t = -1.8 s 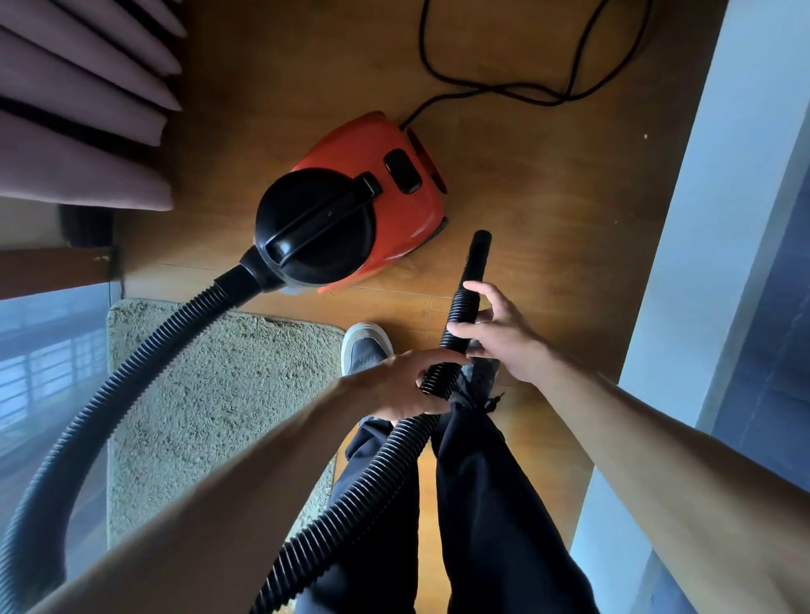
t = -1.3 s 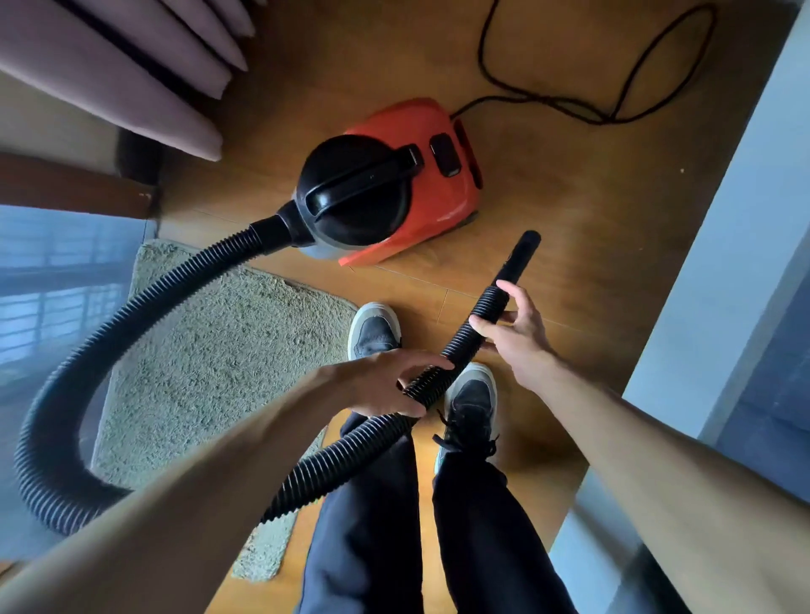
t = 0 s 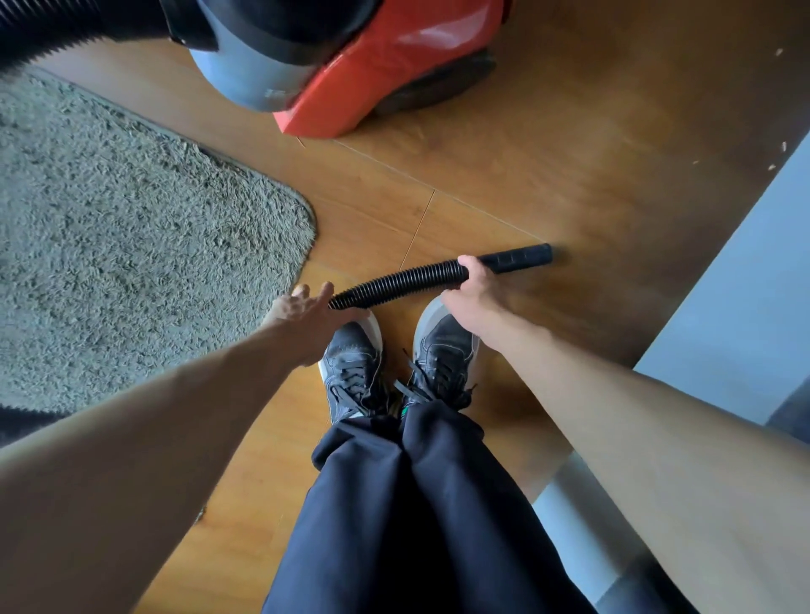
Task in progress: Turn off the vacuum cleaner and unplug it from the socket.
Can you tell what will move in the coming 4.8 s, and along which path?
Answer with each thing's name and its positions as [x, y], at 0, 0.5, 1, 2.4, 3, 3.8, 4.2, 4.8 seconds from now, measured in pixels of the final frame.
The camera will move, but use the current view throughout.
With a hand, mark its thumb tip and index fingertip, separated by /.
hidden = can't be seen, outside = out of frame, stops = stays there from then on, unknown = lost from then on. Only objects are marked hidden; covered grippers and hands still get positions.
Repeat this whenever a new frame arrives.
black ribbed vacuum hose: [380, 289] [3, 325] stops
left hand: [316, 327]/[370, 304] [396, 211]/[364, 111] unknown
right hand: [450, 294]/[456, 262] [481, 183]/[508, 95] unknown

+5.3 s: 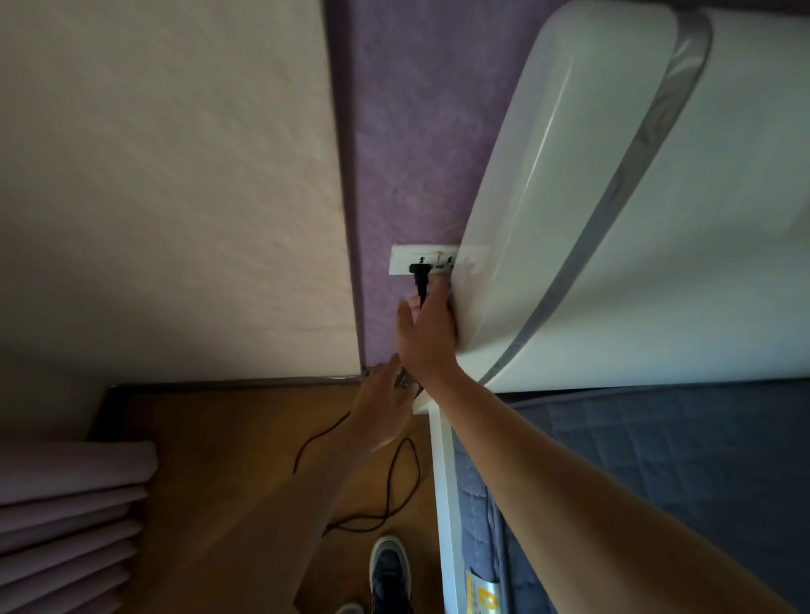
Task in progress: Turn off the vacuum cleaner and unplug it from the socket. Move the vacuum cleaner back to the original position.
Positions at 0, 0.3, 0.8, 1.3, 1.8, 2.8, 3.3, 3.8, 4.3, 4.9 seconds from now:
black power plug with cord: [420, 273] [420, 273] [421, 274] [419, 277] [374, 337] [91, 587] outside outside outside outside
left hand: [414, 377]/[416, 369] [395, 389]/[404, 373] [386, 403]/[394, 392] [390, 419]/[397, 409] [369, 477]/[374, 473] outside outside outside outside outside
right hand: [402, 299]/[430, 271] [416, 288]/[430, 274] [421, 288]/[426, 281] [424, 296]/[424, 290] [375, 348]/[382, 343] [106, 590]/[118, 570] outside outside outside outside

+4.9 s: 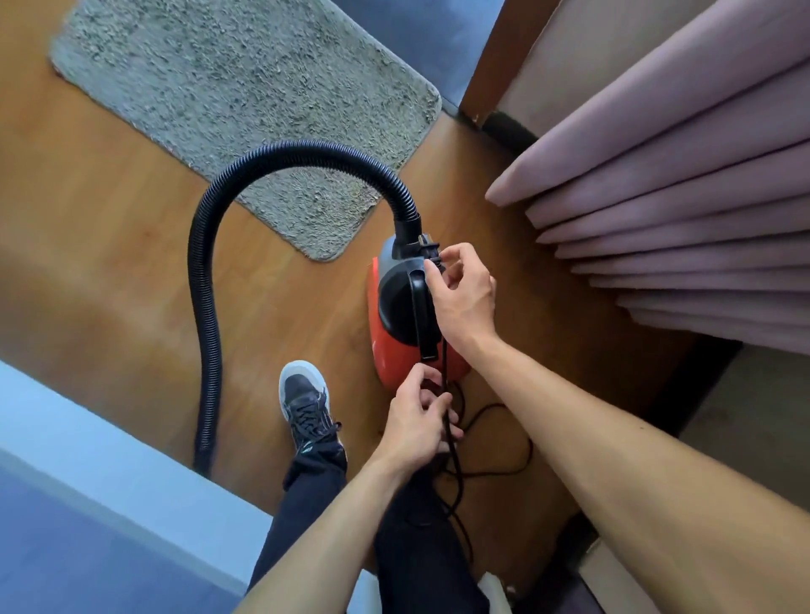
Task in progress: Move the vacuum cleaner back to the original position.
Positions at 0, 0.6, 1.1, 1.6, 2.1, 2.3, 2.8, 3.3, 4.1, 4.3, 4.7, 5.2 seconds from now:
red and black vacuum cleaner: [410, 317] [410, 317] [410, 317] [415, 314] [416, 315] [414, 314] [416, 315] [415, 314] [364, 149] outside hidden hidden
black ribbed vacuum hose: [206, 222] [206, 222] [206, 222] [206, 222] [217, 201] [212, 196] [207, 198] [178, 201] hidden hidden hidden hidden
black power plug with cord: [432, 254] [412, 258] [411, 256] [412, 255] [415, 256] [412, 260] [415, 262] [413, 247] outside hidden hidden hidden
left hand: [444, 393]/[449, 384] [430, 374]/[423, 382] [391, 367]/[366, 377] [227, 284]/[195, 270] [218, 275]/[202, 255] [212, 271]/[204, 265] [218, 282]/[209, 279] [230, 303]/[215, 265] outside unknown
right hand: [429, 259]/[440, 266] [411, 265]/[419, 261] [408, 259]/[420, 258] [411, 262]/[423, 260] [413, 264]/[424, 262] [410, 268]/[420, 267] [407, 284]/[427, 278] [404, 270]/[421, 269] outside unknown

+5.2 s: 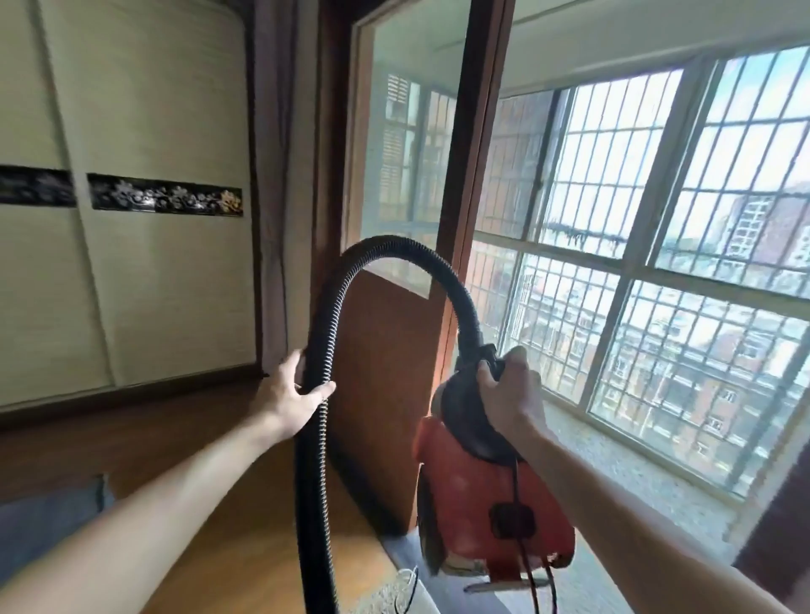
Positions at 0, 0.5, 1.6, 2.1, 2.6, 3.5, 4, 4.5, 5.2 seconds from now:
red and black vacuum cleaner: [490, 481] [409, 427] [302, 333] [269, 307] [258, 284] [228, 263] [205, 250] stops
black ribbed vacuum hose: [321, 342] [244, 298] [166, 263] [154, 251] [145, 238] [139, 229] [135, 220] [146, 221] [164, 227]
black power plug with cord: [490, 357] [407, 306] [292, 263] [265, 250] [249, 233] [222, 225] [205, 218] [206, 221] [212, 226]
left hand: [339, 384]/[309, 353] [261, 325]/[240, 304] [183, 281]/[150, 265] [166, 259]/[154, 245] [157, 248]/[138, 235] [150, 238]/[129, 226] [145, 226]/[129, 216] [152, 228]/[142, 218] [166, 231]/[163, 222]
right hand: [485, 359]/[499, 367] [400, 306]/[419, 312] [285, 264]/[301, 267] [260, 252]/[272, 253] [244, 233]/[256, 237] [221, 225]/[229, 229] [204, 218]/[211, 222] [206, 221]/[210, 224] [211, 226]/[215, 228]

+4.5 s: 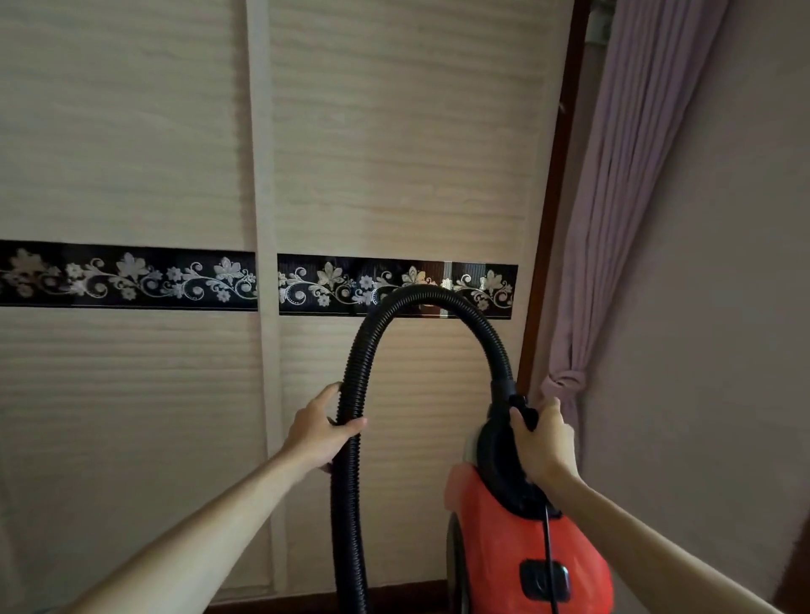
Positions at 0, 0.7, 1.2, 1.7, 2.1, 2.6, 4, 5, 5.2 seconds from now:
red and black vacuum cleaner: [526, 525] [471, 436] [447, 411] [459, 462] [480, 505] [487, 535] outside outside outside
black ribbed vacuum hose: [353, 392] [382, 357] [419, 352] [463, 390] [480, 425] [496, 457] [518, 553] outside outside
black power plug with cord: [519, 405] [486, 369] [500, 367] [531, 434] [551, 486] [549, 531] outside outside outside
left hand: [365, 422]/[345, 381] [387, 374]/[381, 348] [413, 368]/[419, 346] [455, 401]/[467, 381] [473, 437]/[485, 419] [484, 470]/[498, 458] [491, 569]/[502, 553] outside/[504, 612] outside/[506, 613]
right hand: [519, 408]/[535, 418] [484, 369]/[493, 376] [498, 367]/[503, 377] [526, 434]/[530, 445] [544, 486]/[550, 497] [542, 530]/[546, 540] outside outside outside

